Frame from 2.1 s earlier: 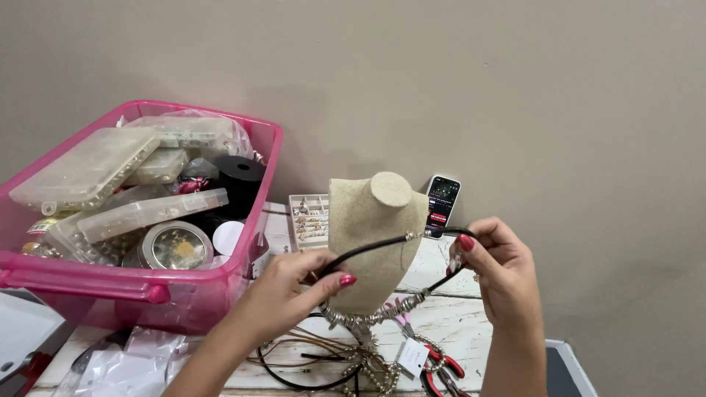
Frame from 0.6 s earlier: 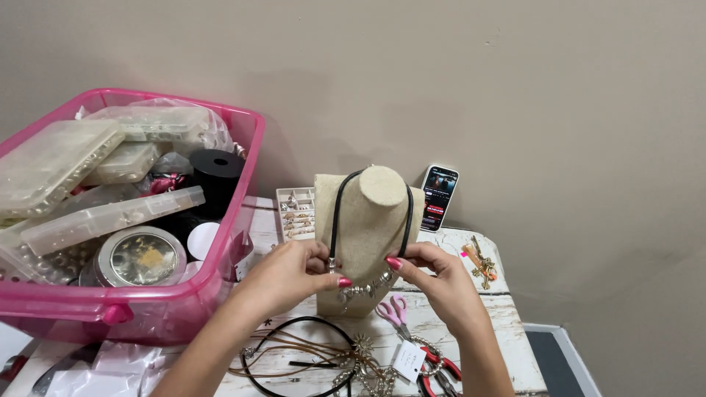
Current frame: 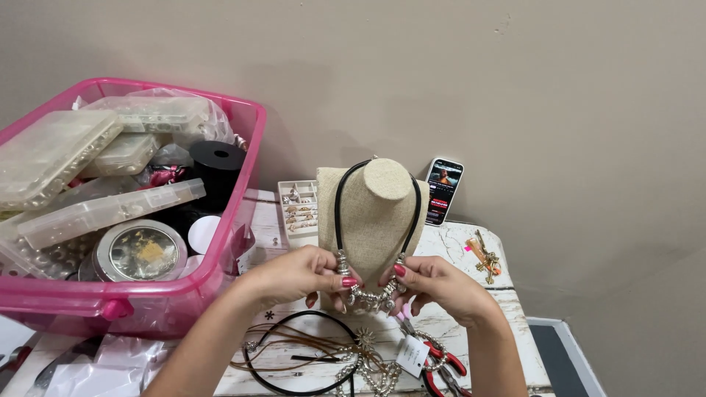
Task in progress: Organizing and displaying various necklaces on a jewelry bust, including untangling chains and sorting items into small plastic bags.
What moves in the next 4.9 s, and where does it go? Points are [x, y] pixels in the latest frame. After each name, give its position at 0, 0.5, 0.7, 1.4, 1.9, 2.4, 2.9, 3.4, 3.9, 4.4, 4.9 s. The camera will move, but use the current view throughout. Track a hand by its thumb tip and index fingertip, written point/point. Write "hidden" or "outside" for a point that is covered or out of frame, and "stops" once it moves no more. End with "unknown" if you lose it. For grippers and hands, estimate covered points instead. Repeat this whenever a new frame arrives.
black cord necklace with silver beads: [371, 297] [364, 282] stops
brown cord necklace with sun pendant: [311, 345] [311, 345] [311, 345] [300, 344] [302, 345] [364, 323] [380, 302] [377, 275] [380, 273] [382, 297] [376, 297]
left hand: [351, 285]/[360, 289] [351, 294]/[328, 300] [343, 310]/[328, 307] outside/[301, 393] [239, 349]/[240, 339] [342, 320]/[342, 314] [386, 267]/[389, 277] [334, 279]/[336, 287] [363, 274]/[383, 266] [376, 292]/[393, 277] [362, 282]/[372, 286]
right hand: [394, 273]/[383, 284] [382, 291]/[390, 291] [392, 316]/[393, 312] [352, 349]/[346, 343] [327, 362]/[334, 347] [379, 299]/[372, 303] [414, 279]/[411, 279] [440, 250]/[435, 251] [415, 287]/[412, 283] [373, 324]/[357, 262] [417, 285]/[400, 285]

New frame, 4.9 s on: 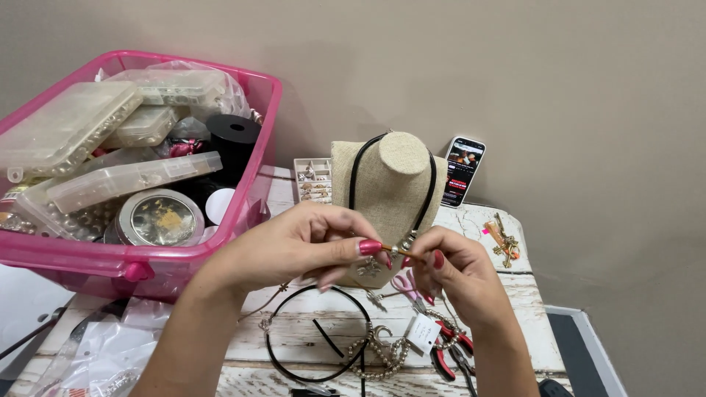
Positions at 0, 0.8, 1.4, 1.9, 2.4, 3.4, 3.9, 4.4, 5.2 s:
brown cord necklace with sun pendant: [386, 270] [415, 282] [386, 265] [398, 269] [399, 280] [391, 252] [391, 208] [387, 223] [385, 235]
left hand: [372, 253]/[383, 259] [407, 268]/[406, 281] [377, 218]/[377, 239] [379, 259]/[386, 267] [397, 261]/[437, 251] [374, 234]/[378, 216] [371, 124]/[377, 117] [357, 193]/[344, 184] [355, 281]/[365, 277]
right hand: [429, 260]/[413, 260] [421, 292]/[413, 249] [420, 255]/[419, 233] [439, 247]/[429, 245] [408, 260]/[400, 255] [445, 233]/[435, 227] [444, 132]/[444, 131] [432, 208]/[440, 190] [398, 283]/[390, 268]

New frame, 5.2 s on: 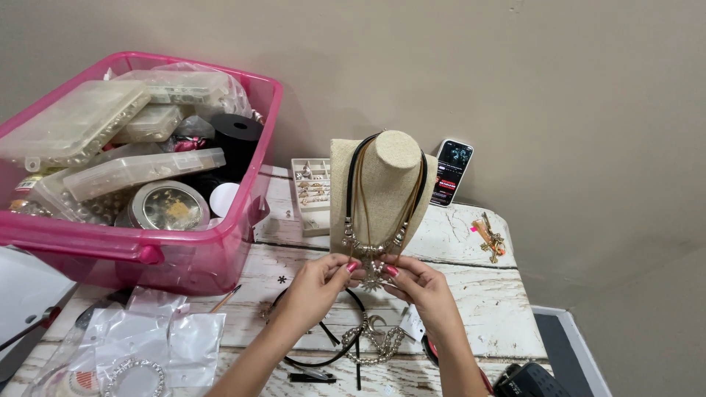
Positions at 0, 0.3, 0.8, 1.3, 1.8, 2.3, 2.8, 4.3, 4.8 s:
brown cord necklace with sun pendant: [379, 226] [378, 226] [378, 226] [379, 221] [379, 211] [378, 205] [378, 207] [377, 225] [377, 225]
left hand: [352, 267]/[361, 265] [352, 277]/[355, 268] [355, 285]/[354, 285] [363, 286]/[352, 274] [356, 281]/[353, 279] [356, 283]/[356, 274] [363, 286]/[359, 279] [317, 294]/[321, 290] [316, 309]/[307, 277]
right hand: [391, 271]/[384, 258] [383, 280]/[379, 268] [374, 280]/[371, 273] [370, 278]/[366, 273] [371, 274]/[367, 267] [376, 271]/[372, 268] [390, 261]/[380, 265] [395, 297]/[391, 292] [370, 333]/[375, 325]

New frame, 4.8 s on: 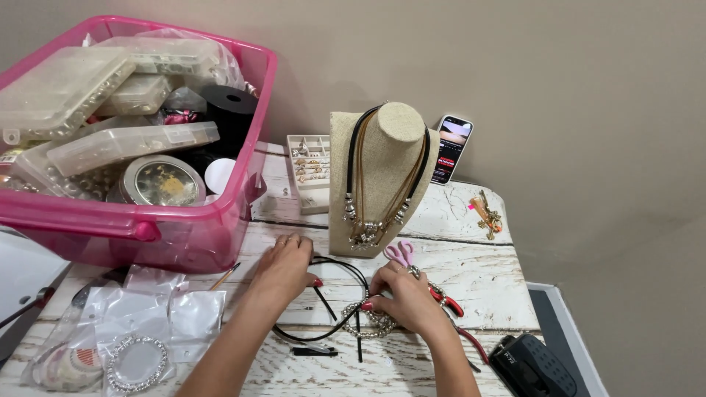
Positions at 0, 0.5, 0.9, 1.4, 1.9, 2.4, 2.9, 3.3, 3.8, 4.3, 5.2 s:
black cord necklace with silver pendant: [320, 299] [314, 293] [359, 282] [402, 201] [393, 185] [392, 208] [384, 221] [380, 218] [366, 218] [397, 206] [397, 206]
silver bead necklace with white tag: [377, 318] [377, 318] [377, 318] [377, 318] [377, 318] [377, 318] [377, 318] [377, 318] [377, 318] [377, 318] [407, 267]
left hand: [316, 281]/[307, 250] [350, 254]/[343, 242] [410, 236]/[388, 208] [395, 130]/[398, 125] [366, 100]/[350, 91] [363, 200]/[354, 198] [369, 251]/[364, 248] [372, 253]/[372, 251] [365, 249]/[364, 247] [340, 284]/[343, 278] [386, 289]/[381, 289]
right hand: [370, 304]/[375, 297] [370, 315]/[375, 306] [444, 235]/[428, 231] [456, 163]/[457, 161] [432, 131]/[445, 131] [402, 208]/[411, 200] [382, 244]/[377, 234] [388, 228]/[383, 226] [443, 148]/[450, 153] [383, 288]/[378, 287] [451, 239]/[452, 234]

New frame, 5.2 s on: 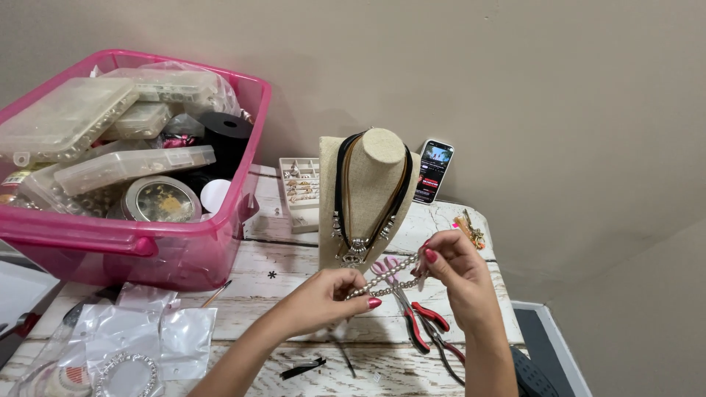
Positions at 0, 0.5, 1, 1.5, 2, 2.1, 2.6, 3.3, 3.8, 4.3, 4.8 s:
silver bead necklace with white tag: [388, 281] [377, 266] [369, 280] [372, 280] [365, 276] [364, 272] [381, 261] [394, 225] [377, 224] [366, 256] [371, 202]
left hand: [370, 303]/[366, 304] [354, 241]/[361, 242] [386, 239]/[408, 225] [363, 235]/[381, 247] [352, 246]/[361, 249] [355, 235]/[364, 245] [409, 187]/[408, 200] [379, 218]/[376, 178] [373, 208]/[381, 183] [385, 187]/[381, 165] [378, 129]/[380, 123]
right hand: [428, 254]/[429, 250] [419, 259]/[407, 250] [368, 302]/[381, 264] [370, 291]/[360, 268] [371, 281]/[355, 280] [365, 291]/[357, 287] [359, 309]/[348, 301] [414, 209]/[411, 199] [432, 236]/[397, 204] [397, 201]/[401, 194] [396, 128]/[405, 131]

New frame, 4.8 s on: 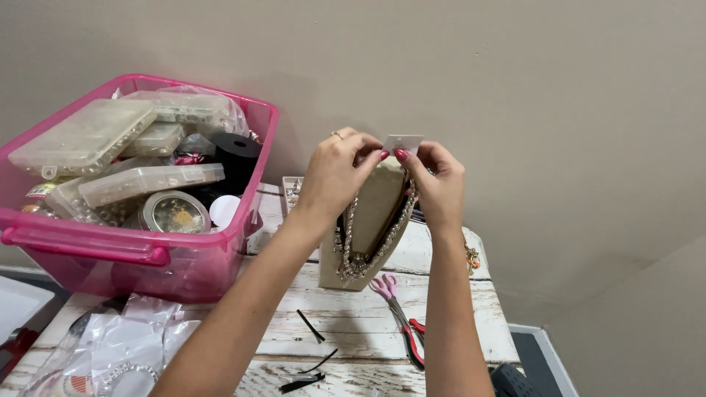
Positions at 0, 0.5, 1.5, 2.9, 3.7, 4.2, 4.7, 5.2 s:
silver bead necklace with white tag: [373, 218] [374, 215] [375, 212] [369, 213] [376, 218] [382, 279] [346, 328] [341, 336]
left hand: [380, 152]/[382, 146] [360, 153]/[362, 146] [358, 250]/[343, 237] [344, 302]/[337, 289] [305, 233]/[305, 245] [333, 340]/[343, 341] [308, 388]/outside [297, 368]/[274, 385]
right hand: [396, 151]/[405, 154] [401, 147]/[402, 143] [374, 250]/[384, 244] [412, 236]/[411, 236] [412, 143]/[413, 144] [434, 206]/[439, 219] [389, 284]/[389, 290] [427, 204]/[424, 195]

